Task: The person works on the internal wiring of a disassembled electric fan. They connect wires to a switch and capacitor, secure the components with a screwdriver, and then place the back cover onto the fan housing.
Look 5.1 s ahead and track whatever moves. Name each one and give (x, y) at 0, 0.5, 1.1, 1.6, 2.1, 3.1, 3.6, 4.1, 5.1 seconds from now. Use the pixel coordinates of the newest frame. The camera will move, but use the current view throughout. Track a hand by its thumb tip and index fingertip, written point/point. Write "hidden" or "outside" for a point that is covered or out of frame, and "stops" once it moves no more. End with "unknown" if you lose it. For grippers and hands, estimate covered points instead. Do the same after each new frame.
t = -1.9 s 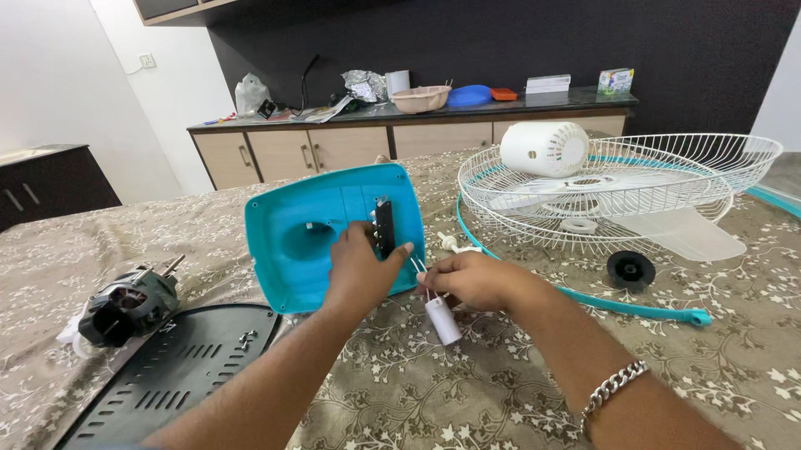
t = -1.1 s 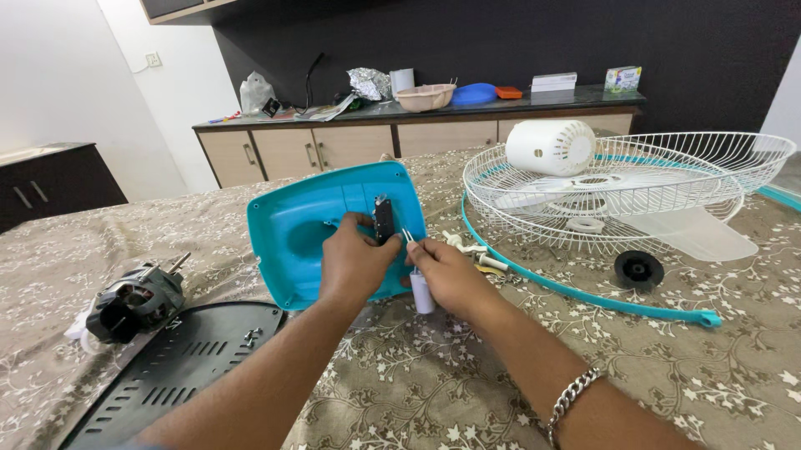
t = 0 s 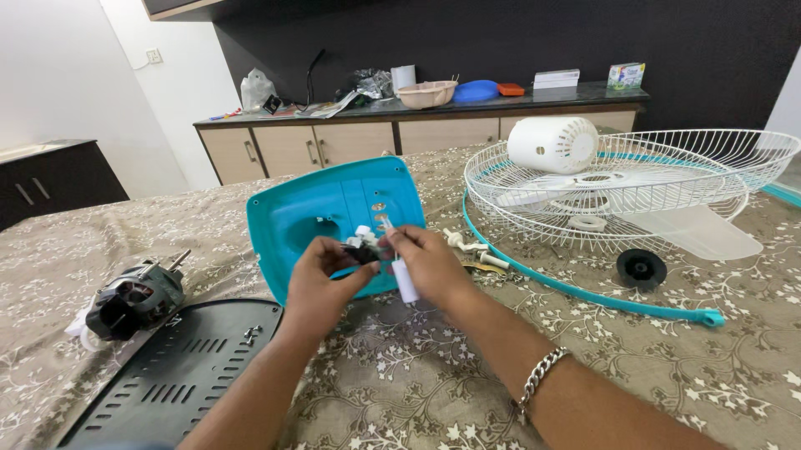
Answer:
black switch with white push buttons: (360, 247) (299, 270) (326, 280) (316, 285) (313, 276) (344, 278) stops
white cylindrical capacitor with wires: (404, 281) (398, 296) (390, 314) (396, 318) (401, 317) (402, 315) hidden hidden hidden
left hand: (376, 268)/(350, 255) (292, 273)/(299, 249) (312, 277)/(315, 257) (316, 267)/(329, 267) (298, 261)/(325, 263) (338, 280)/(339, 254) (344, 286)/(339, 251) stops
right hand: (394, 236)/(383, 247) (364, 285)/(356, 269) (372, 282)/(356, 277) (367, 281)/(369, 266) (364, 279)/(360, 279) (370, 276)/(366, 276) (368, 281)/(368, 281) stops

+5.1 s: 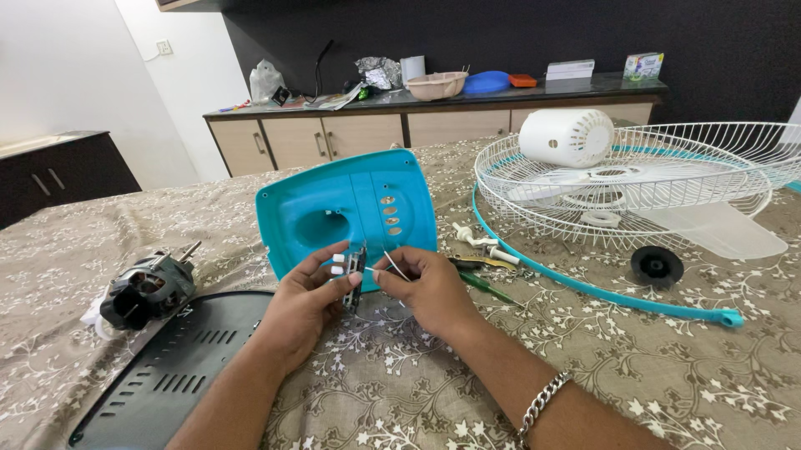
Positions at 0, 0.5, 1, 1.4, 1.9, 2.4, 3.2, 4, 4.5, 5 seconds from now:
black switch with white push buttons: (353, 275) (355, 275) (353, 276) (354, 276) (352, 275) (353, 274) (352, 276) (365, 274) (371, 274) (361, 272)
left hand: (355, 279)/(352, 248) (355, 279)/(351, 247) (355, 279)/(349, 249) (354, 280)/(351, 248) (355, 278)/(350, 247) (356, 281)/(352, 249) (356, 281)/(351, 249) (361, 288)/(359, 254) stops
right hand: (378, 278)/(380, 277) (378, 276)/(379, 274) (378, 275)/(380, 275) (377, 275)/(379, 276) (380, 274)/(383, 274) (379, 277)/(382, 277) (377, 279)/(379, 279) (365, 282)/(395, 286) (367, 279)/(395, 288) (372, 273)/(379, 274)

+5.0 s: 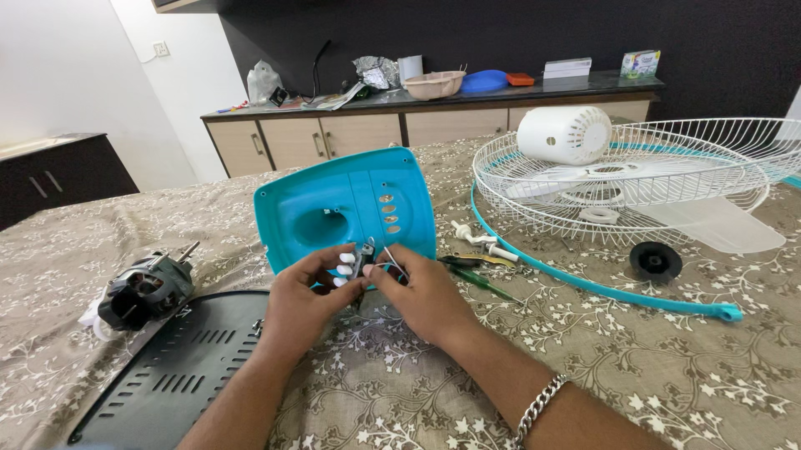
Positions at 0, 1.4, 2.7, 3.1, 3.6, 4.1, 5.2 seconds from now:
black switch with white push buttons: (358, 270) (361, 272) (365, 286) (357, 277) (348, 275) (350, 274) (356, 276)
left hand: (361, 285)/(351, 250) (360, 280)/(352, 249) (361, 280)/(366, 257) (353, 272)/(352, 253) (340, 265)/(342, 251) (342, 263)/(345, 251) (344, 265)/(351, 257)
right hand: (369, 271)/(377, 272) (380, 267)/(383, 270) (386, 276)/(402, 272) (377, 273)/(391, 254) (386, 289)/(356, 265) (372, 288)/(374, 277) (372, 289)/(375, 279)

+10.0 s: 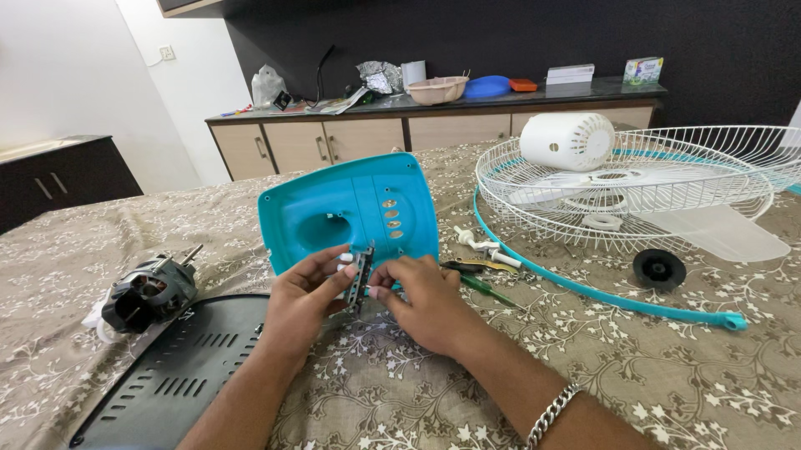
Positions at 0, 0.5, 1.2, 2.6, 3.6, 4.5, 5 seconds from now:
black switch with white push buttons: (359, 276) (355, 267) (356, 265) (383, 248) (396, 225) stops
white cylindrical capacitor with wires: hidden hidden (344, 334) (357, 310) (390, 279) (386, 283) (385, 274)
left hand: (348, 272)/(349, 252) (348, 272)/(342, 255) (335, 266)/(346, 246) (379, 289)/(349, 252) (264, 229)/(260, 230) (270, 227)/(244, 228) (248, 309)/(243, 314)
right hand: (372, 297)/(377, 292) (370, 273)/(395, 260) (376, 267)/(384, 268) (395, 259)/(399, 251) (406, 232)/(412, 232) (408, 250)/(423, 246) (384, 272)/(399, 267)

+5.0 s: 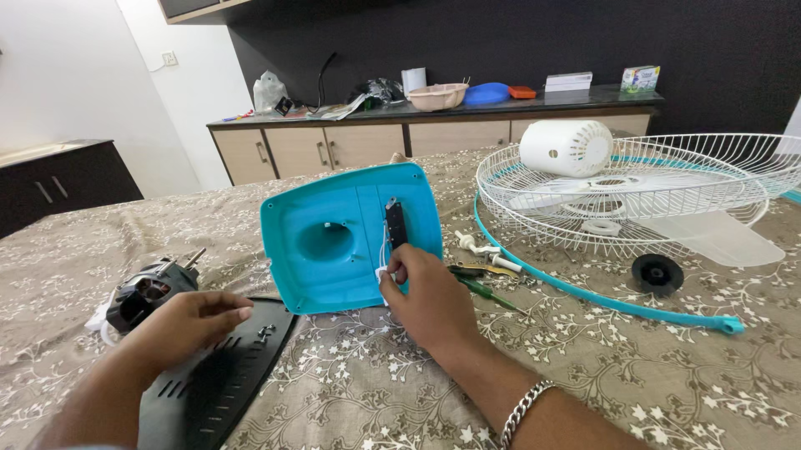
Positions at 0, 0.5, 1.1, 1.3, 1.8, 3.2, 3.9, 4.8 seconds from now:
small metal screw: hidden hidden hidden hidden hidden (246, 304) (360, 245) hidden
left hand: (247, 314)/(242, 318) (250, 324)/(250, 324) (251, 330)/(249, 332) (240, 319)/(252, 319) (261, 328)/(256, 333) (261, 310)/(253, 323) (356, 249)/(354, 251) (389, 225)/(384, 203)
right hand: (383, 276)/(398, 271) (377, 288)/(387, 281) (375, 291)/(386, 285) (373, 290)/(386, 284) (374, 291)/(385, 287) (368, 297)/(379, 292) (371, 256)/(359, 248) (410, 222)/(405, 218)

